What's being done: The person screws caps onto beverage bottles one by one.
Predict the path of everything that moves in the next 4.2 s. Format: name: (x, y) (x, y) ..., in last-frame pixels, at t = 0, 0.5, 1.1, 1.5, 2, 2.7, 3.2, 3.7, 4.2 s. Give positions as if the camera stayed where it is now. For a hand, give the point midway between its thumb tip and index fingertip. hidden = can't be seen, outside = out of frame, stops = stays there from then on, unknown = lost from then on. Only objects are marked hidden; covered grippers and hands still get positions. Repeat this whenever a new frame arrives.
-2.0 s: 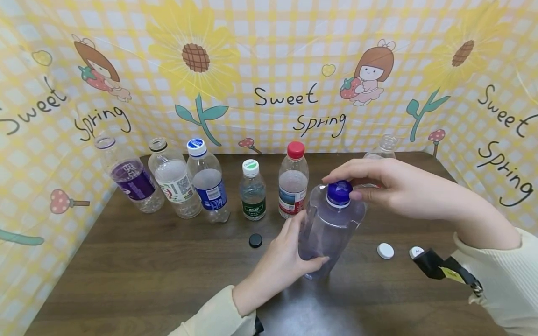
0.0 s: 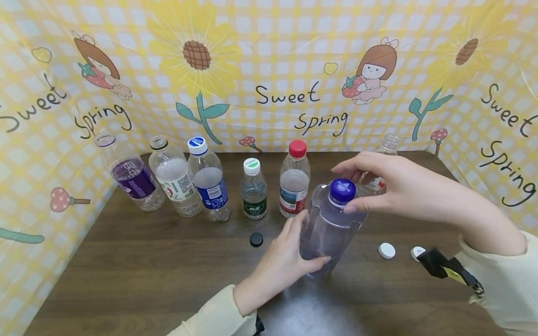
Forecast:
large purple-tinted bottle: (331, 231) (331, 231) (331, 231) (331, 231) (330, 231) (332, 230) (332, 228) (334, 226) (338, 218)
dark blue cap: (342, 190) (342, 191) (341, 190) (341, 190) (342, 189) (343, 187) (343, 186) (345, 185) (350, 175)
left hand: (308, 233) (308, 232) (308, 233) (308, 232) (308, 232) (310, 231) (310, 230) (312, 229) (317, 219)
right hand: (328, 192) (327, 191) (329, 193) (328, 194) (327, 193) (328, 196) (327, 192) (328, 192) (372, 176)

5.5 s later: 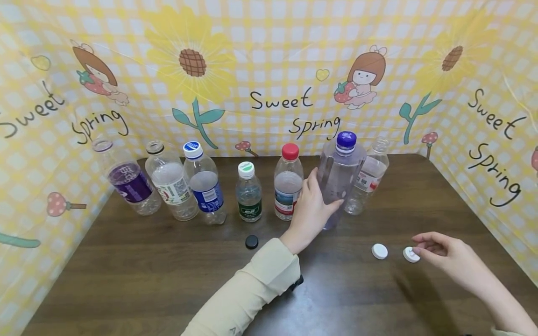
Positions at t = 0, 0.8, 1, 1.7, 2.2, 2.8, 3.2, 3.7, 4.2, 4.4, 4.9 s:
plain white cap: (379, 251) (379, 251) (379, 250) (379, 249) (379, 253) (386, 258) (390, 261) stops
left hand: (318, 184) (318, 180) (318, 180) (316, 186) (317, 189) (363, 201) (394, 180) (389, 159) (372, 158) (369, 162) (372, 167)
right hand: (400, 244) (372, 245) (370, 245) (363, 248) (366, 252) (370, 257) (372, 262) stops

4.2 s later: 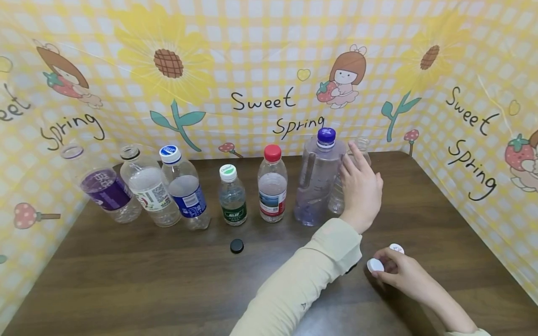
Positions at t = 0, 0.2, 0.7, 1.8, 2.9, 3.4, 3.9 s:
clear bottle with red and white label: (344, 177) (344, 177) (352, 179) (362, 223) (304, 248) stops
plain white cap: (375, 266) (374, 267) (375, 264) (402, 221) (317, 208) (303, 219) (304, 217)
left hand: (355, 157) (352, 162) (356, 167) (352, 216) (292, 237) stops
right hand: (360, 266) (359, 266) (360, 264) (388, 216) (302, 207) (294, 214) (291, 213)

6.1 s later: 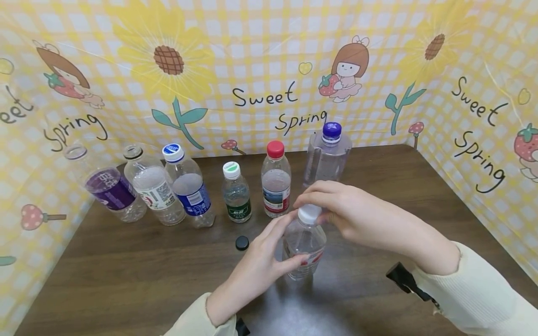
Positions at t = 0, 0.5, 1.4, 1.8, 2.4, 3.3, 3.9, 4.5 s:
clear bottle with red and white label: (304, 244) (304, 244) (304, 243) (304, 243) (304, 242) (313, 236) (331, 225) (359, 217)
plain white cap: (309, 213) (308, 213) (308, 213) (308, 212) (309, 212) (318, 206) (340, 193) (378, 190)
left hand: (295, 232) (289, 231) (290, 234) (290, 234) (289, 235) (296, 232) (315, 220) (345, 214)
right hand: (298, 210) (294, 210) (293, 213) (294, 214) (296, 213) (342, 193) (391, 232) (383, 242)

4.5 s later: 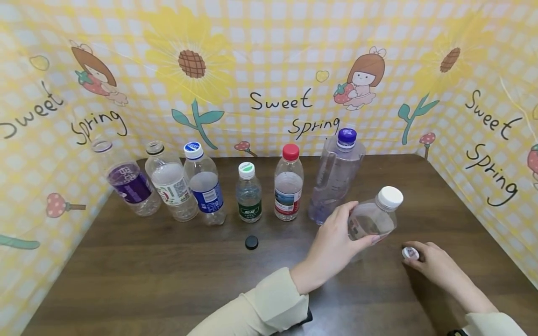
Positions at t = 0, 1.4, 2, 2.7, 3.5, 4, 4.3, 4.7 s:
clear bottle with red and white label: (370, 223) (385, 209) (391, 209) stops
plain white cap: (390, 197) (399, 179) stops
clear bottle with purple label: (128, 181) (128, 181) (128, 181) (128, 181) (128, 181) (139, 180) (136, 184) (139, 193)
white cap with purple print: (410, 253) (412, 258) (410, 256) (407, 254) (400, 266) (397, 267) (394, 266) (388, 264)
left hand: (357, 218) (367, 202) (347, 235) (153, 166) (104, 167) (110, 168) (110, 172) (111, 178)
right hand: (392, 250) (395, 254) (394, 253) (389, 253) (379, 265) (376, 267) (371, 267) (366, 264)

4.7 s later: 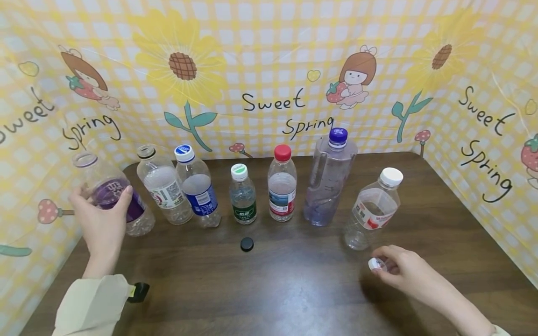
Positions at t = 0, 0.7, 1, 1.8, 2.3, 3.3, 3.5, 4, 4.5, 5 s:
clear bottle with purple label: (117, 198) (163, 199) (221, 215) (297, 224) (301, 225) (302, 221) stops
white cap with purple print: (377, 264) (362, 259) (354, 240) (311, 192) (310, 198) (309, 191) (309, 193) (308, 194) (308, 192) (309, 190)
left hand: (102, 183) (152, 188) (212, 206) (289, 221) (294, 219) (295, 216) stops
right hand: (360, 264) (346, 258) (339, 240) (299, 193) (299, 197) (295, 197) (295, 195) (295, 193) stops

